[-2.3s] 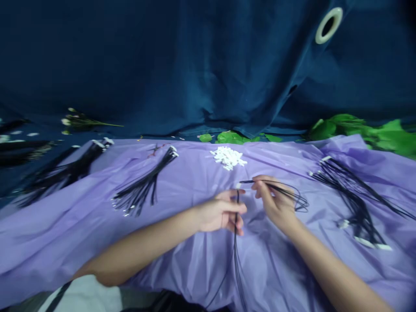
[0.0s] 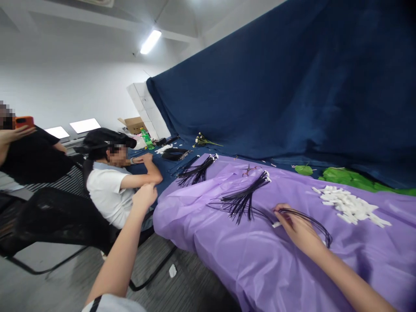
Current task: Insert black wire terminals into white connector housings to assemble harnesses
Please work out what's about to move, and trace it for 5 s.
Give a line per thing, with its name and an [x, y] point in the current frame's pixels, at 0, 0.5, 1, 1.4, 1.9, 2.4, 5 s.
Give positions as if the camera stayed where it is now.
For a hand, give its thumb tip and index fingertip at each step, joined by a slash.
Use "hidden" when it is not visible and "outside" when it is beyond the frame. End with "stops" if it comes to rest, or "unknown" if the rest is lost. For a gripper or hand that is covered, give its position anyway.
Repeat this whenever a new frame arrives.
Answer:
black wire harness with two white connectors: [289, 212] [294, 195] [245, 195] [213, 179] [211, 184] [211, 184] hidden
left hand: [160, 188]/[159, 184] [256, 207]/[262, 198] [218, 194]/[223, 195] [202, 177]/[205, 177] [199, 194]/[203, 188] [200, 196]/[205, 186] [275, 176]/[270, 172]
right hand: [278, 213]/[275, 212] [278, 195]/[276, 192] [239, 197]/[240, 195] [208, 173]/[210, 174] [202, 178]/[204, 179] [202, 178]/[205, 180] [362, 286]/[368, 283]

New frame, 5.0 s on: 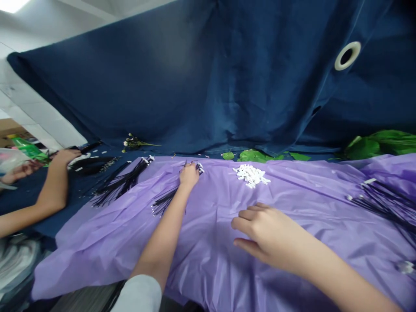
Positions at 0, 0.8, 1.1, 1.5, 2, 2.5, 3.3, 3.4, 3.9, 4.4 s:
black wire harness with one white connector: [177, 189] [169, 136] [202, 156] [250, 201] [248, 193] [245, 190] [255, 191] stops
left hand: [203, 170]/[200, 168] [171, 135]/[171, 131] [202, 139]/[200, 136] [255, 170]/[252, 171] [256, 169]/[251, 164] [257, 174]/[256, 167] [252, 167]/[250, 166] [252, 167]/[251, 166] [252, 164]/[250, 165] [250, 163]/[248, 164]
right hand: [238, 241]/[242, 236] [247, 214]/[247, 209] [250, 190]/[246, 183] [261, 172]/[256, 164] [268, 168]/[266, 161] [269, 164]/[266, 162] [258, 174]/[255, 165] [257, 174]/[253, 166] [257, 178]/[252, 168] [251, 185]/[250, 181]

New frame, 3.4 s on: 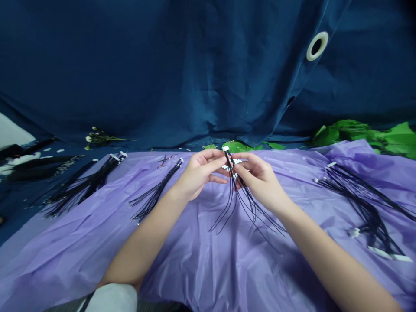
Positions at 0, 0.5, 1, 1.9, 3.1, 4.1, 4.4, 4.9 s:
black wire harness with two white connectors: hidden hidden hidden hidden outside [65, 177] [123, 150] [255, 180]
black wire harness with one white connector: [234, 184] [233, 183] [232, 182] [221, 172] [152, 168] [168, 175] stops
left hand: [228, 159]/[228, 158] [228, 156]/[227, 158] [226, 155]/[225, 156] [215, 147]/[209, 143] [161, 163]/[156, 149] [88, 135]/[82, 147] [130, 72]/[145, 91] [246, 143]/[246, 150]
right hand: [234, 166]/[231, 158] [233, 170]/[229, 160] [228, 178]/[227, 174] [226, 184]/[224, 182] [221, 214]/[218, 208] [232, 204]/[227, 200] [235, 189]/[228, 169] [251, 172]/[249, 155]

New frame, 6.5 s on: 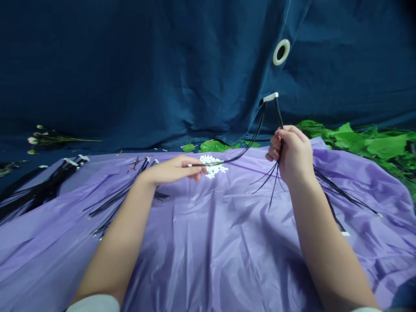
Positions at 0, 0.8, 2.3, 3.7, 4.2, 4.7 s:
black wire harness with two white connectors: [260, 126] [197, 173] [214, 194] [219, 191] stops
left hand: [204, 169]/[207, 174] [200, 153]/[199, 152] [223, 170]/[225, 178] [186, 194]/[186, 193] [184, 186]/[182, 188] [184, 187]/[183, 188]
right hand: [276, 133]/[280, 136] [208, 180]/[201, 172] [227, 173]/[225, 174] [251, 183]/[251, 180] [256, 192]/[255, 191] [250, 184]/[252, 184]

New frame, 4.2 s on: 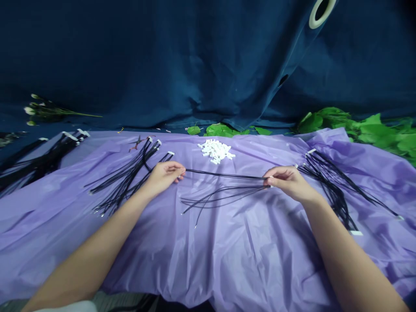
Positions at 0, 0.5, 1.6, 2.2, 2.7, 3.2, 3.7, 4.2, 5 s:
black wire harness with two white connectors: [226, 180] [225, 177] [221, 182] [210, 199] [209, 202] [209, 185] [212, 181] [212, 180] [211, 199]
left hand: [187, 170]/[185, 171] [187, 171]/[186, 172] [181, 165]/[178, 167] [190, 175]/[186, 170] [191, 181]/[194, 177] [178, 163]/[177, 164] [177, 163]/[175, 162] [175, 160]/[174, 160] [198, 179]/[195, 177]
right hand: [267, 183]/[264, 181] [259, 173]/[260, 174] [258, 181]/[258, 182] [198, 178]/[196, 177] [199, 182]/[199, 181] [231, 178]/[233, 183] [241, 170]/[230, 165] [239, 169]/[231, 167] [202, 186]/[204, 190]

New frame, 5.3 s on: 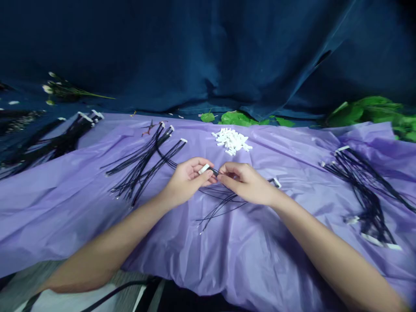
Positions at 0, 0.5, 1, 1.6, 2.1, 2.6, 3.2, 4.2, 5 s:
black wire harness with two white connectors: [224, 192] [227, 193] [223, 174] [220, 167] [214, 161] [213, 158] [224, 157] [231, 147] [243, 152]
left hand: [216, 172]/[213, 167] [215, 173]/[213, 168] [189, 150]/[185, 145] [176, 143]/[175, 138] [163, 136]/[160, 129] [164, 136]/[160, 131] [177, 141]/[174, 139] [176, 141]/[171, 142] [174, 142]/[178, 139]
right hand: [220, 177]/[223, 183] [219, 175]/[224, 183] [239, 170]/[242, 183] [250, 163]/[246, 176] [254, 174]/[238, 173] [254, 168]/[240, 149] [265, 168]/[257, 152] [274, 151]/[271, 140] [310, 154]/[307, 134]

